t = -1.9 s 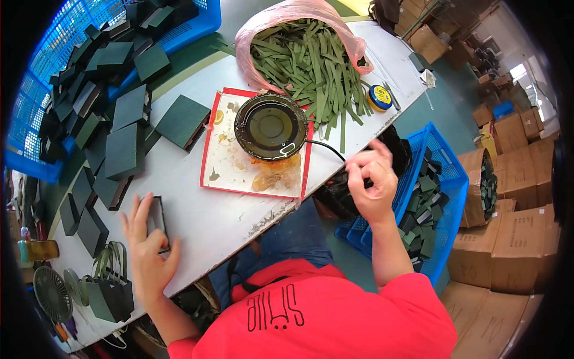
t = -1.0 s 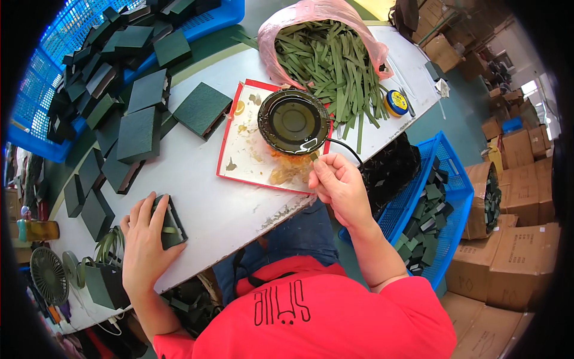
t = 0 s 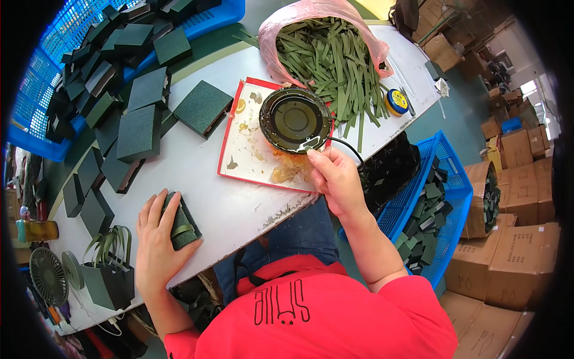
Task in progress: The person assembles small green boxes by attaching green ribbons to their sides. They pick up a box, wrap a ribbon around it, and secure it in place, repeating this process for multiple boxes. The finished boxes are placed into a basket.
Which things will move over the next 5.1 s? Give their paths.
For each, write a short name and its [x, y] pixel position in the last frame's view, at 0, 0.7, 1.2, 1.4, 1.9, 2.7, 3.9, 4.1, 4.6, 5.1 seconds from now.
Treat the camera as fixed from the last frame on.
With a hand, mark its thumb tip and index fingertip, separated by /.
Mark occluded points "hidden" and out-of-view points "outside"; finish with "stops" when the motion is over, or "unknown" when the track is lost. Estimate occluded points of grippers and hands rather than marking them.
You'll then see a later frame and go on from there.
dark green box: [179, 223] [220, 224] [230, 233] [233, 234] [224, 228] [227, 220] [225, 239] [236, 239] [249, 237] [245, 236]
green ribbon strip: [309, 151] [260, 230] [254, 243] [256, 244] [260, 232] [261, 224] [317, 195] [304, 210] [311, 204] [312, 205]
left hand: [192, 244]/[176, 196] [234, 250]/[220, 191] [240, 257]/[236, 198] [240, 259]/[240, 202] [234, 251]/[228, 195] [241, 243]/[225, 188] [235, 266]/[226, 213] [245, 264]/[239, 213] [255, 263]/[256, 212] [252, 262]/[252, 211]
right hand: [313, 152]/[315, 162] [265, 234]/[270, 236] [253, 245]/[265, 246] [254, 246]/[267, 250] [277, 200]/[266, 205] [279, 216]/[269, 198] [342, 164]/[328, 165] [331, 156]/[320, 161] [321, 146]/[316, 158] [325, 151]/[324, 164]

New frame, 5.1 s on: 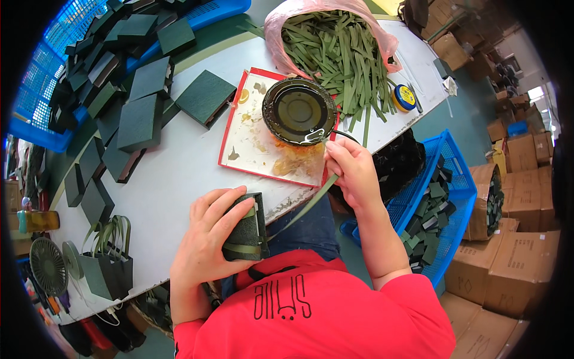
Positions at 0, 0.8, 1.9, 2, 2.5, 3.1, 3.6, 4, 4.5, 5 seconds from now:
dark green box: [244, 229] [245, 240] [254, 241] [253, 237] [220, 243] [89, 269] [87, 270] [88, 268] [121, 332] hidden
green ribbon strip: [314, 199] [298, 248] [281, 245] [281, 240] [250, 228] hidden hidden hidden hidden hidden
stack of green boxes with ribbon handles: [108, 272] [108, 272] [108, 272] [108, 272] [108, 272] [108, 272] [99, 264] [96, 260] [133, 313] [167, 311]
left hand: [251, 255]/[251, 203] [253, 264]/[250, 199] [253, 261]/[265, 211] [254, 259]/[262, 207] [239, 271]/[202, 201] [108, 270]/[74, 263] [119, 275]/[88, 270] [114, 268]/[85, 267] [150, 332]/[122, 337] [168, 315]/[151, 321]
right hand: [329, 144]/[328, 158] [271, 217]/[281, 225] [271, 216]/[276, 216] [273, 208]/[275, 215] [319, 193]/[323, 191] [266, 220]/[261, 225] [201, 211]/[209, 221] [138, 236]/[130, 219] [164, 309]/[156, 298] [177, 299]/[168, 292]

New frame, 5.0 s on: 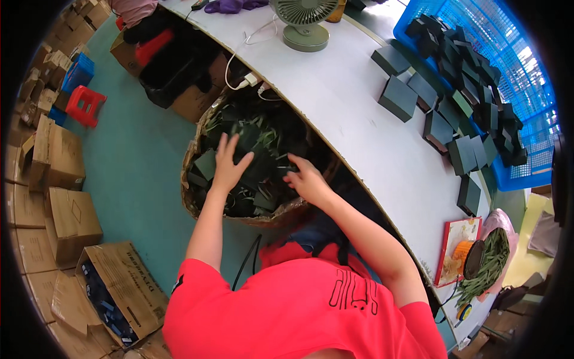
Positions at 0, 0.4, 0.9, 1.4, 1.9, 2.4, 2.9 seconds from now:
stack of green boxes with ribbon handles: [254, 157] [248, 135] [259, 112] hidden hidden hidden hidden
left hand: [250, 158]/[232, 134] [265, 149]/[239, 126] [290, 130]/[275, 103] [285, 120]/[277, 113] [388, 217]/[394, 211] [404, 260]/[412, 259] [402, 257]/[406, 255]
right hand: [286, 175]/[287, 161] [330, 217]/[328, 217] [343, 221]/[339, 221] [348, 221]/[347, 222] [392, 229]/[384, 231] [401, 255]/[398, 257] unknown

